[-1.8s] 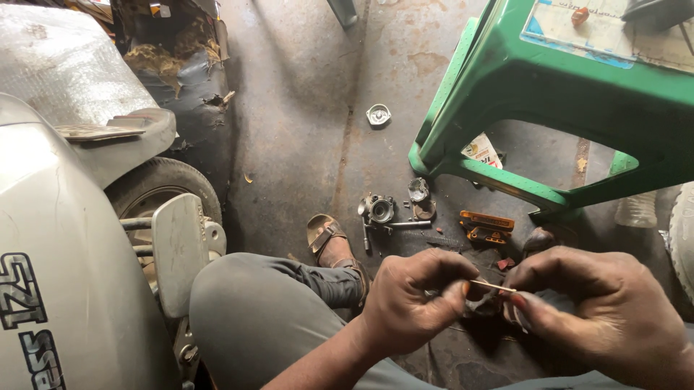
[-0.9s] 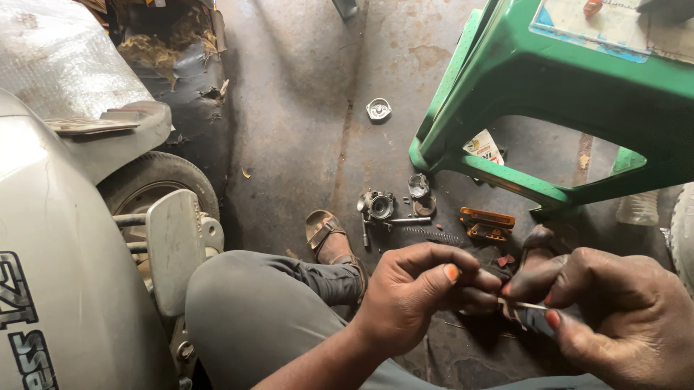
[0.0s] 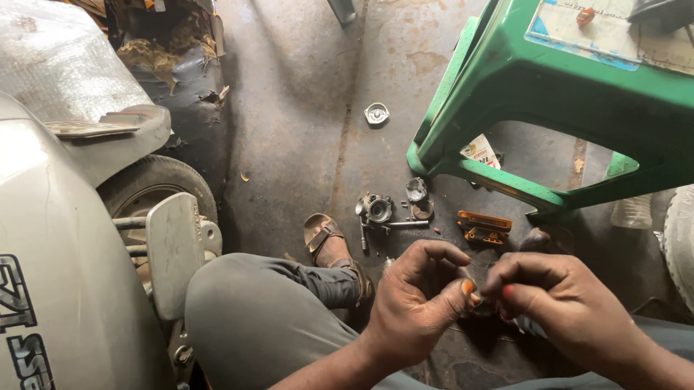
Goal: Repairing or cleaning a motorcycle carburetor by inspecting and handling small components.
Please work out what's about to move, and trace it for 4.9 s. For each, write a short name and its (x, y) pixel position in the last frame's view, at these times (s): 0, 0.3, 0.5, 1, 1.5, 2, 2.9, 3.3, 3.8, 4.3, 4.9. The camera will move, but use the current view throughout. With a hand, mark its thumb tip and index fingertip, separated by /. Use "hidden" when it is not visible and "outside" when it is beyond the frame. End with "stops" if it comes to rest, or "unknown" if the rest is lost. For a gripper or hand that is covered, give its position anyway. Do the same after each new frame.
thin metal carburetor needle: (475, 284) (473, 280) (475, 280) (477, 286) (476, 284) (481, 302) (489, 312) (490, 316) hidden hidden hidden
left hand: (469, 288)/(466, 262) (468, 286)/(462, 263) (470, 292)/(465, 263) (470, 296)/(467, 268) (471, 293)/(464, 265) (469, 293)/(462, 273) (469, 291)/(465, 267) (466, 288)/(461, 265) (471, 297)/(467, 270) (471, 302)/(470, 269) (471, 303)/(470, 271)
right hand: (508, 296)/(497, 292) (495, 299)/(486, 281) (492, 299)/(487, 283) (490, 298)/(486, 286) (491, 299)/(486, 285) (485, 301)/(481, 291) (488, 292)/(484, 284) (490, 297)/(485, 286) (484, 303)/(484, 298) (486, 301)/(486, 296) (482, 305)/(480, 301)

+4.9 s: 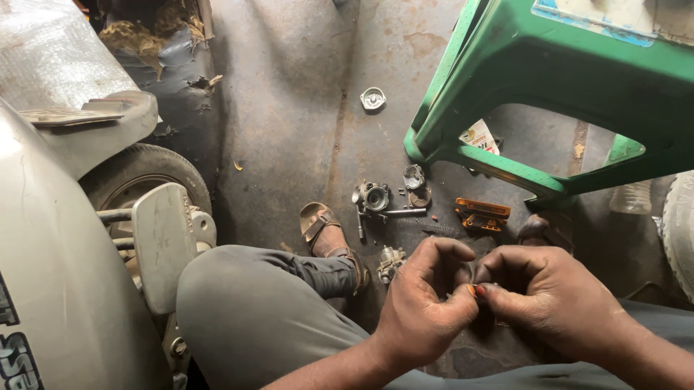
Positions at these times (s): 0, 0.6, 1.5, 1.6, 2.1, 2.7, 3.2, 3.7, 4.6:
left hand: (470, 292)/(469, 259) (470, 291)/(470, 260) (444, 258)/(452, 251) (441, 256)/(450, 247) (435, 274)/(438, 266) (470, 254)/(449, 245) (482, 269)/(461, 243) (438, 242)/(432, 233) (368, 194)/(371, 186)
right hand: (481, 294)/(478, 289) (484, 294)/(481, 290) (529, 241)/(515, 224) (529, 234)/(518, 221) (537, 219)/(536, 213) (475, 223)/(470, 218) (475, 220)/(468, 216) (468, 208)/(458, 205) (451, 252)/(438, 236)

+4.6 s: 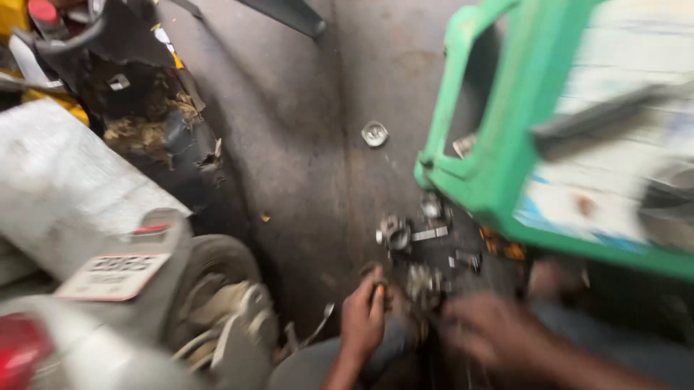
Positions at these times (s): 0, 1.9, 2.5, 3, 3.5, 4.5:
left hand: (383, 291)/(384, 278) outside outside unknown
right hand: (461, 336)/(449, 313) outside outside outside unknown

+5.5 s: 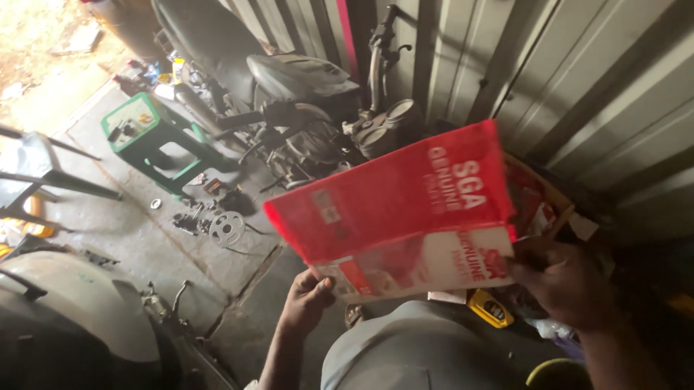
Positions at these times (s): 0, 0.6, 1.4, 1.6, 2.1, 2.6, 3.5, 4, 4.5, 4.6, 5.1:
red and white SGA parts packet: (395, 217) (408, 255) (434, 270) (437, 268) (459, 269) (440, 249) hidden hidden hidden hidden hidden
small torn piece of white card: hidden hidden hidden hidden hidden hidden (586, 310) hidden hidden hidden (227, 194)
left hand: (328, 280)/(337, 273) (436, 276)/(434, 263) (452, 281)/(453, 274) (450, 280)/(453, 269) (445, 294)/(452, 287) (440, 301)/(449, 280) (251, 373)/(259, 368) (271, 361)/(274, 347) (166, 296)/(174, 293) (159, 281)/(166, 278) (141, 242)/(145, 241)
right hand: (503, 267)/(505, 262) (460, 276)/(457, 271) (486, 307)/(481, 292) (485, 306)/(479, 290) (503, 275)/(496, 279) (487, 310)/(483, 306) (568, 282)/(577, 273) unknown

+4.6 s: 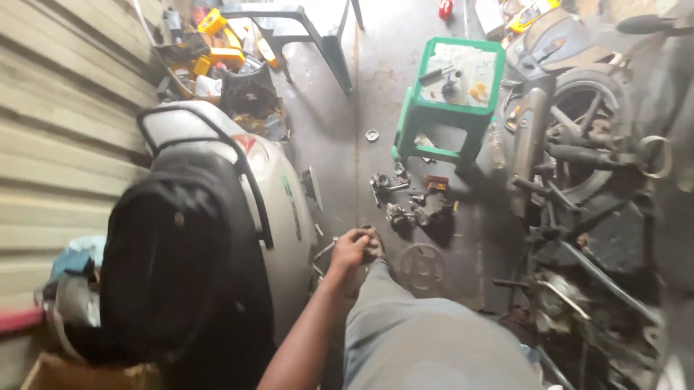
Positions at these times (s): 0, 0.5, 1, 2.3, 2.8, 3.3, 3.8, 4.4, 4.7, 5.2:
small torn piece of white card: hidden (505, 216) (420, 187) (406, 139) (402, 144) stops
left hand: (369, 236)/(373, 236) (373, 172)/(374, 173) (391, 160)/(390, 161) (406, 139)/(411, 142) (402, 145)/(406, 143) (396, 151)/(400, 149) (401, 153)/(402, 152) stops
right hand: (582, 359)/(594, 359) (508, 211)/(515, 211) (422, 183)/(421, 185) (421, 146)/(419, 141) (406, 156)/(411, 149) (411, 159)/(410, 154) (416, 155)/(418, 150) (412, 154)/(415, 149) stops

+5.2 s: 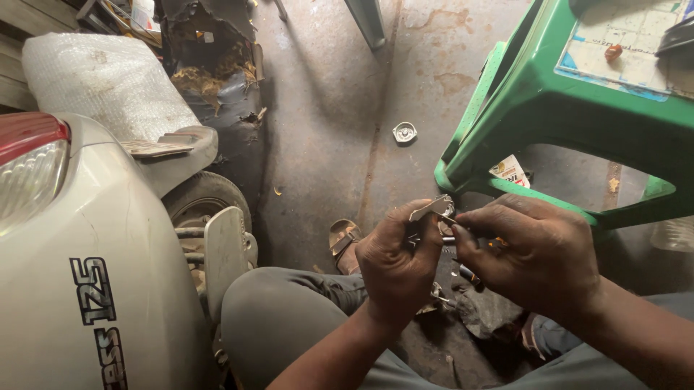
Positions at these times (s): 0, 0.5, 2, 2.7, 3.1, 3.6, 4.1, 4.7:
thin metal carburetor needle: (448, 219) (443, 214) hidden hidden (449, 202) (454, 201) stops
small torn piece of white card: (429, 208) (429, 210) (439, 205) (440, 204) (446, 211) (456, 214) (460, 212) (459, 208)
left hand: (435, 217)/(432, 203) (432, 215)/(427, 197) (440, 213)/(431, 197) (438, 210)/(441, 206) (447, 214)/(451, 210) (453, 215)/(456, 211) stops
right hand: (454, 233)/(462, 219) (449, 229)/(462, 218) (453, 222)/(462, 218) (462, 235)/(460, 194) (465, 237)/(459, 204) (468, 226)/(466, 206) (471, 225)/(470, 208) (470, 220)/(470, 206)

